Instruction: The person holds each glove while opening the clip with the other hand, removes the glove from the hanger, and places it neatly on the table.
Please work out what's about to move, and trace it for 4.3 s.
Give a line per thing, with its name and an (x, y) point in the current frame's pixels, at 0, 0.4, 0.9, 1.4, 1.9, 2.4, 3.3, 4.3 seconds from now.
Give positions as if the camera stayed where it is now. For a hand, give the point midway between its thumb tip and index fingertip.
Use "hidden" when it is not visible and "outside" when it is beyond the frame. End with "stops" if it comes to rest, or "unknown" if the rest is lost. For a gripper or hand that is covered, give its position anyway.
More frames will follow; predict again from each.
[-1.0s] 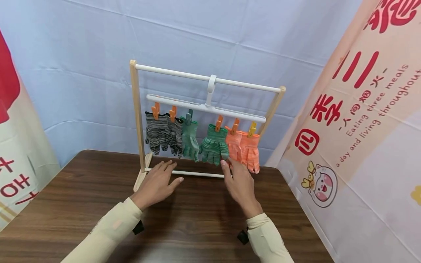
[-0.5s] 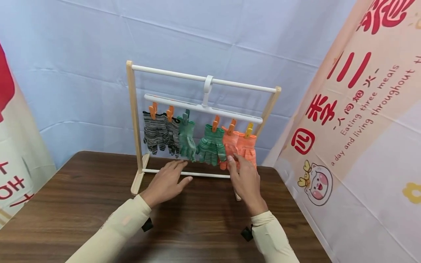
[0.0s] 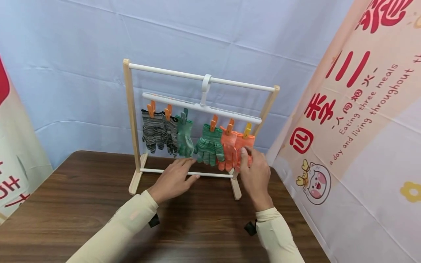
orange knit glove: (245, 146) (245, 146) (245, 146) (245, 146) (245, 146) (242, 165) (239, 165) (237, 168)
left hand: (202, 168) (207, 167) (215, 166) (231, 165) (244, 162) (246, 159) (240, 148) (240, 150)
right hand: (248, 148) (257, 138) (251, 134) (252, 133) (251, 133) stops

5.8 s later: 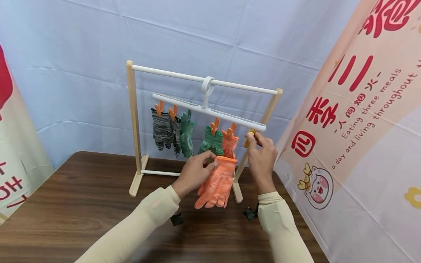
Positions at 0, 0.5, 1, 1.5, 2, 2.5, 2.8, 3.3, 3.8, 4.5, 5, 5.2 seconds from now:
orange knit glove: (218, 183) (209, 186) (197, 192) (184, 198) (176, 203) (171, 204) (168, 203) (167, 202) (162, 203) stops
left hand: (223, 163) (214, 165) (202, 170) (191, 175) (182, 179) (177, 181) (174, 180) (169, 179) (166, 181) (162, 182) stops

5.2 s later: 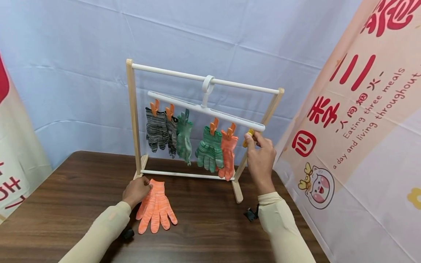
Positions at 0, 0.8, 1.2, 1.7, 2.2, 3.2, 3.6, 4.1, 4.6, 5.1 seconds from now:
orange knit glove: (156, 206) (162, 219) stops
left hand: (157, 184) (155, 185) (155, 189) (154, 188) (162, 176) (205, 162) (214, 160) (217, 158) stops
right hand: (251, 134) (251, 134) (251, 133) (250, 134) (251, 133) (252, 136) (253, 137) (253, 141) (247, 144) (243, 134)

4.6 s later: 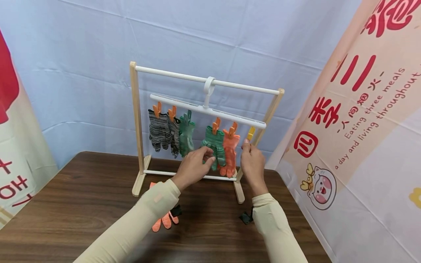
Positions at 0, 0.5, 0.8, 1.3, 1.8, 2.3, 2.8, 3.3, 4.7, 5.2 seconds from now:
orange knit glove: (230, 153) (230, 153) (230, 153) (230, 153) (230, 153) (230, 159) (229, 160) (229, 162) (224, 167) (220, 174)
left hand: (220, 155) (220, 154) (224, 152) (231, 150) (234, 147) (232, 146) (229, 143) (230, 144) (224, 152) (220, 158)
right hand: (248, 144) (244, 134) (243, 131) (241, 130) (239, 131) (239, 131) (238, 131) (238, 132) (240, 128) (240, 128)

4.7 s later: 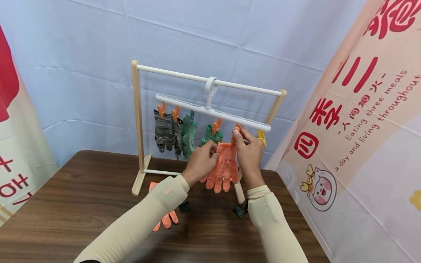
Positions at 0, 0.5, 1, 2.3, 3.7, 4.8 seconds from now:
orange knit glove: (224, 167) (220, 174) (218, 181) (203, 193) (196, 198) (196, 200)
left hand: (224, 152) (221, 158) (218, 165) (203, 177) (196, 182) (194, 184)

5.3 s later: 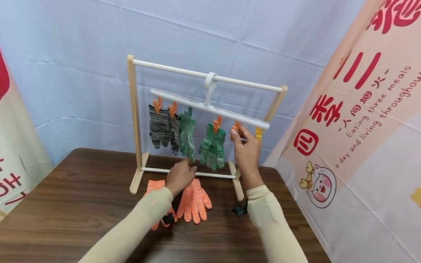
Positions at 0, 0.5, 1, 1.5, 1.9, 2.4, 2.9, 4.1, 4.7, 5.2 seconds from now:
left hand: (200, 165) (209, 151) (211, 141) (212, 136) (213, 134) (214, 134) (216, 136) stops
right hand: (238, 127) (239, 126) (239, 126) (239, 126) (239, 128) (238, 130) (238, 132) (230, 128) (228, 121) (229, 120)

